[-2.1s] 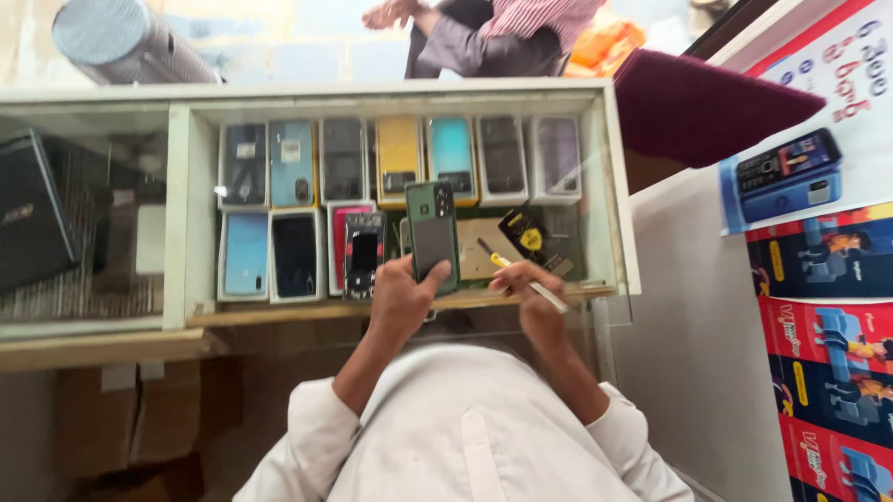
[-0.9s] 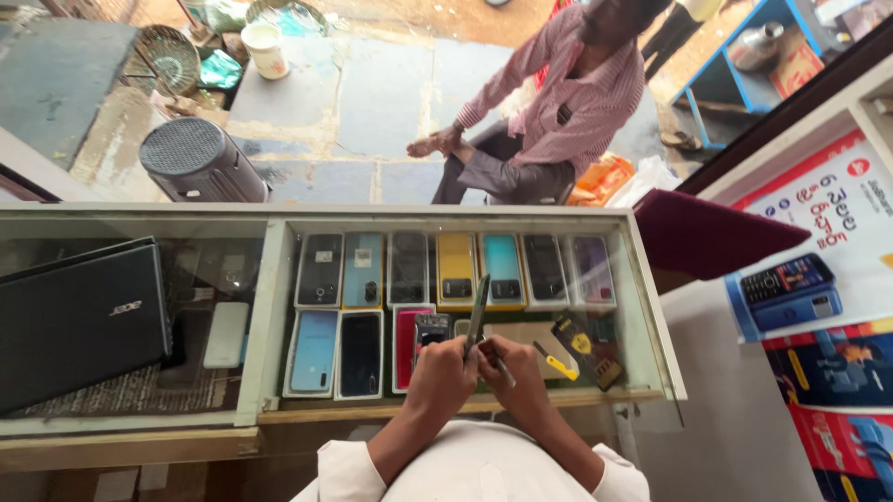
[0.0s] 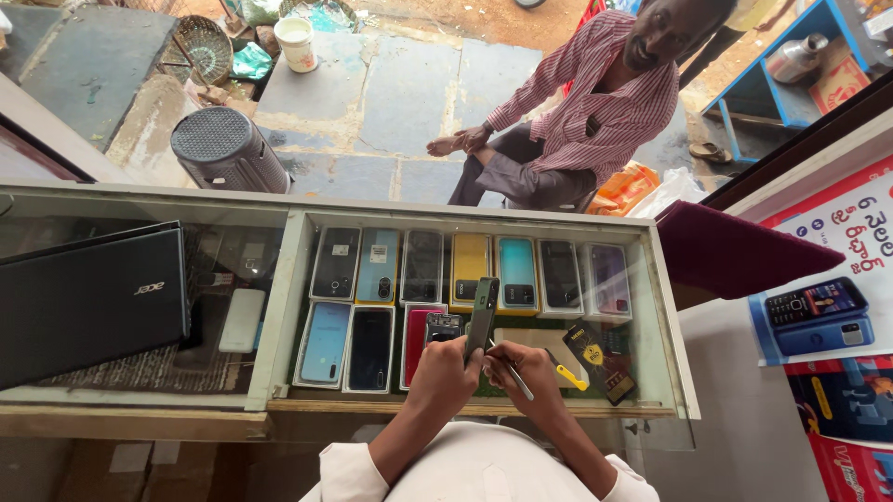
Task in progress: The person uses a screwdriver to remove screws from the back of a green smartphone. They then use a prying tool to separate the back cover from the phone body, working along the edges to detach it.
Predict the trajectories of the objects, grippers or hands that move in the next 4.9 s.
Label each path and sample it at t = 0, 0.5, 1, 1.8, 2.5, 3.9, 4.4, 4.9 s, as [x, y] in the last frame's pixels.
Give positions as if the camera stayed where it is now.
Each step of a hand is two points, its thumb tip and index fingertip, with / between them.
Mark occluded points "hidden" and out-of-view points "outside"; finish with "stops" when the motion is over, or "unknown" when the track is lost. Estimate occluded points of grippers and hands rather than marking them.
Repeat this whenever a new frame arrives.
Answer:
green smartphone back cover: [481, 318] [494, 320] [497, 304] [495, 286] [501, 294] [508, 310] [533, 325] [561, 329]
thin silver metal tool: [513, 374] [513, 386] [525, 381] [564, 335] [559, 386] [541, 369] [557, 385] [574, 379]
left hand: [480, 348]/[475, 357] [492, 362]/[488, 357] [497, 350]/[501, 352] [495, 337]/[498, 336] [497, 354]/[507, 347] [506, 364]/[510, 352] [529, 369]/[525, 361] [550, 368]/[550, 364]
right hand: [487, 358]/[486, 363] [493, 367]/[499, 355] [504, 354]/[511, 349] [555, 339]/[565, 332] [530, 368]/[531, 357] [533, 369]/[530, 358] [543, 383]/[542, 369] [564, 382]/[566, 365]

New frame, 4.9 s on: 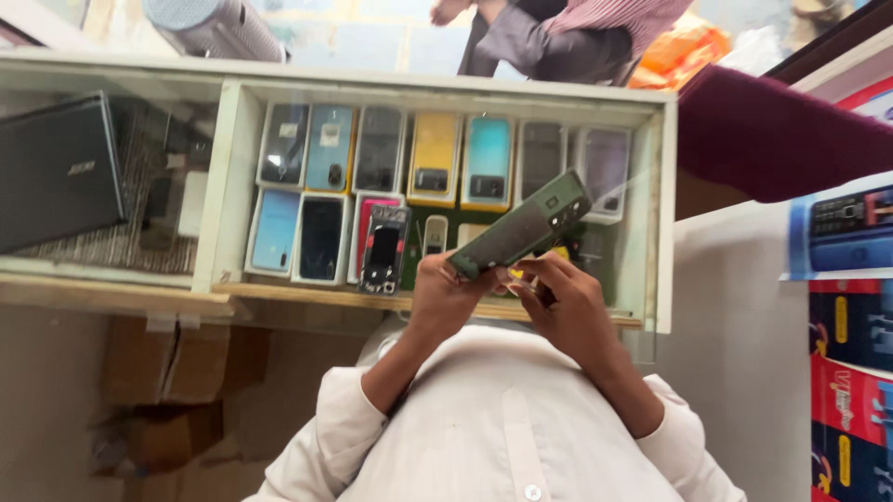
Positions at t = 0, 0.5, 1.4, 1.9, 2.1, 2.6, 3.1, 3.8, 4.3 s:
green smartphone back cover: [520, 229] [500, 210] [488, 193] [436, 192] [426, 185] [395, 198] [388, 200] [401, 209] [422, 200]
thin silver metal tool: [527, 284] [515, 264] [505, 259] [471, 271] [462, 269] [433, 269] [428, 267] [435, 255] [458, 255]
left hand: [501, 271]/[503, 267] [480, 246]/[483, 250] [464, 231]/[479, 239] [418, 246]/[450, 239] [411, 251]/[442, 236] [392, 259]/[421, 258] [394, 261]/[412, 251] [419, 259]/[432, 237] [433, 254]/[449, 232]
right hand: [516, 287]/[520, 270] [503, 266]/[510, 256] [500, 259]/[507, 256] [465, 272]/[468, 264] [459, 271]/[463, 260] [428, 269]/[432, 263] [423, 265]/[428, 266] [436, 257]/[439, 252] [453, 257]/[460, 248]

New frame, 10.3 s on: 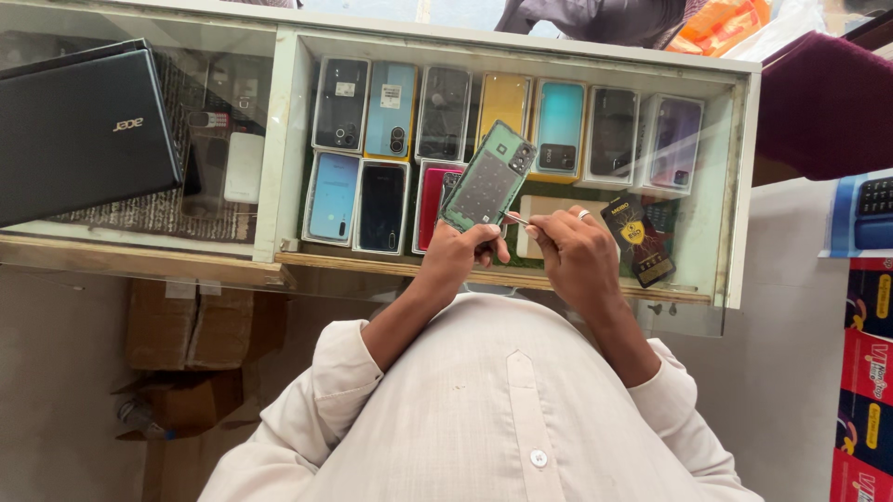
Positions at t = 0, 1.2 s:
green smartphone back cover: [488, 179] [511, 186]
thin silver metal tool: [530, 224] [551, 226]
left hand: [493, 227]/[510, 227] [523, 245]/[525, 245]

